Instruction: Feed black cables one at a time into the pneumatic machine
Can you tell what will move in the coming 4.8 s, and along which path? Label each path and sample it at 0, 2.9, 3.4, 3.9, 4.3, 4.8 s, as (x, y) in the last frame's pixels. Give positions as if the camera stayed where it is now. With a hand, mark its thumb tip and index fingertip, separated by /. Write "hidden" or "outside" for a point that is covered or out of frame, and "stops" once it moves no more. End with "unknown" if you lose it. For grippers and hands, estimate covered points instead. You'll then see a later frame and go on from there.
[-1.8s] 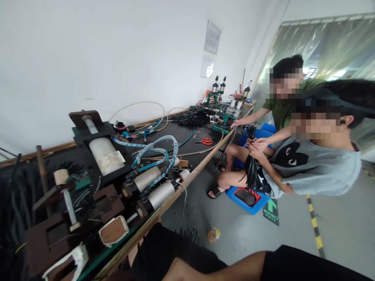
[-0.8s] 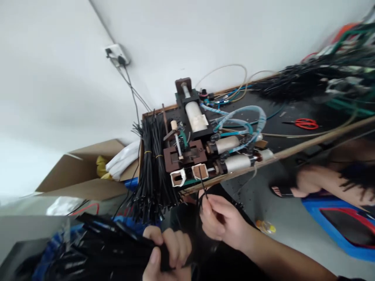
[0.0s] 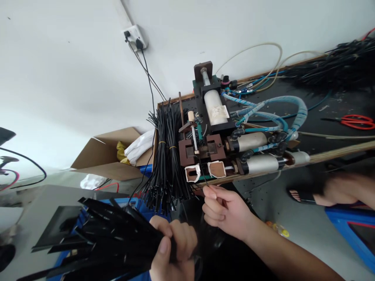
bundle of black cables: (120, 244) hidden hidden hidden (111, 247) (116, 234)
single black cable: (207, 184) hidden hidden (215, 210) (210, 191) (206, 189)

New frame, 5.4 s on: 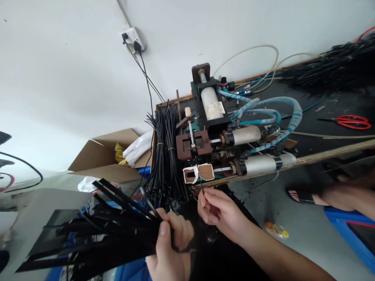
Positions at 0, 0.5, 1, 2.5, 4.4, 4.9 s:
bundle of black cables: (120, 233) (173, 229) (180, 223) (120, 229) (188, 216) (187, 216)
single black cable: (203, 190) (230, 196) hidden hidden hidden hidden
single black cable: hidden hidden (212, 202) (205, 191) hidden hidden
left hand: (165, 219)/(169, 223) (206, 228)/(204, 236) (208, 225)/(212, 228) (171, 207)/(171, 212) (218, 218)/(217, 219) (232, 233)/(221, 223)
right hand: (204, 193)/(204, 206) (232, 209)/(237, 214) (217, 211)/(216, 225) (207, 193)/(207, 205) (236, 216)/(232, 215) (222, 221)/(220, 233)

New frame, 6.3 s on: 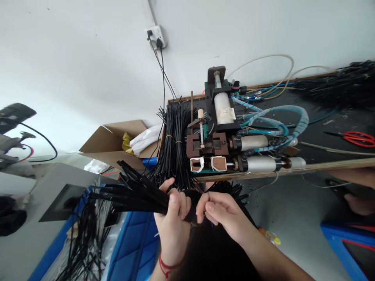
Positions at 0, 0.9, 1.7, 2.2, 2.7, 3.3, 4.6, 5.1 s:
bundle of black cables: (144, 195) (127, 209) (129, 197) (130, 198) (148, 206) (174, 242) (184, 226) (179, 220)
single black cable: (209, 198) (206, 179) (203, 174) (203, 174) (204, 184) hidden hidden hidden
left hand: (174, 190)/(173, 181) (167, 206)/(167, 206) (171, 193)/(170, 196) (173, 190)/(172, 194) (183, 210)/(187, 209) (204, 234)/(205, 245) (201, 218)/(204, 232) (195, 211)/(200, 224)
right hand: (204, 203)/(197, 219) (204, 184)/(203, 198) (203, 175)/(202, 188) (202, 175)/(201, 188) (198, 192)/(197, 205) (227, 235)/(221, 217) (226, 244)/(222, 233) (246, 243)/(237, 245)

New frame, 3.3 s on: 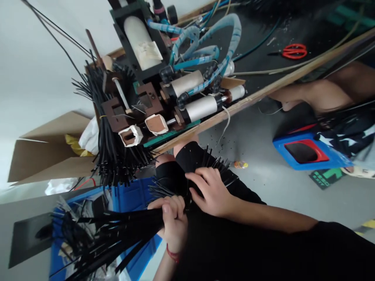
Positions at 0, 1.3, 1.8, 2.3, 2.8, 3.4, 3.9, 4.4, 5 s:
bundle of black cables: (132, 226) (144, 205) (136, 204) (225, 183) (207, 190) (143, 178) (119, 188) (61, 235) (30, 240)
single black cable: hidden hidden hidden hidden hidden hidden (139, 163) (148, 154) (145, 150)
left hand: (168, 201)/(171, 209) (159, 190)/(169, 198) (150, 188)/(163, 194) (225, 186)/(227, 182) (220, 188)/(217, 187) (160, 179)/(171, 172) (141, 183)/(157, 180) (119, 196)/(134, 200) (109, 191)/(122, 197)
right hand: (195, 188)/(186, 177) (195, 195)/(192, 188) (210, 187)/(205, 191) (220, 181)/(216, 171) (205, 184)/(207, 189) (146, 182)/(142, 186) (143, 176)/(131, 184) (147, 165)/(145, 179) (143, 154)/(147, 162)

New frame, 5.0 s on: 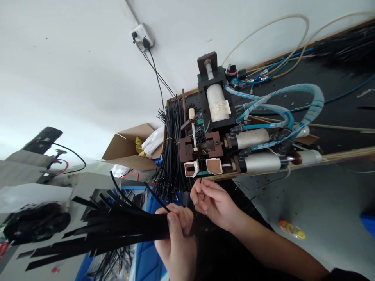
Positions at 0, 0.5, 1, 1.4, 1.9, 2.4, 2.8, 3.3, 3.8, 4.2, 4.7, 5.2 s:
bundle of black cables: (132, 225) (137, 218) (161, 221) (166, 199) (142, 216) (143, 215) (142, 216) (168, 215) (169, 211) (174, 199) (145, 221) (148, 219)
single black cable: hidden hidden (194, 198) (196, 194) (203, 187) (204, 185) (204, 185) hidden hidden hidden hidden hidden
single black cable: hidden hidden hidden hidden hidden hidden hidden hidden (197, 199) (199, 191) (202, 183) (205, 182)
left hand: (174, 209)/(178, 218) (176, 205)/(180, 215) (194, 218)/(192, 215) (191, 201)/(194, 198) (176, 207)/(184, 215) (177, 205)/(185, 212) (177, 206)/(183, 204) (194, 214)/(198, 229) (197, 211)/(199, 216) (195, 202)/(199, 202) (172, 215)/(189, 227) (176, 212)/(192, 226)
right hand: (200, 185)/(200, 192) (198, 185)/(196, 191) (194, 201)/(209, 210) (195, 201)/(189, 205) (201, 180)/(200, 190) (202, 179)/(203, 189) (201, 179)/(202, 188) (196, 204)/(195, 200) (196, 207)/(193, 205) (198, 196)/(194, 205) (202, 183)/(203, 197) (204, 180)/(209, 193)

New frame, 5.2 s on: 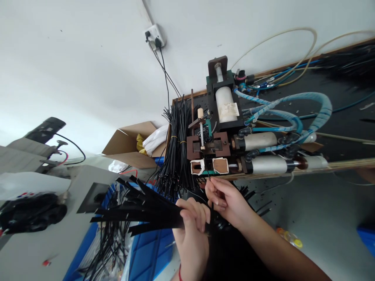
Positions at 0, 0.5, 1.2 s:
bundle of black cables: (154, 212) (155, 211) (171, 212)
left hand: (182, 207)/(196, 223) (181, 205)/(195, 221) (195, 212)/(207, 229)
right hand: (210, 178)/(213, 191) (208, 178)/(209, 190) (204, 213)/(211, 216)

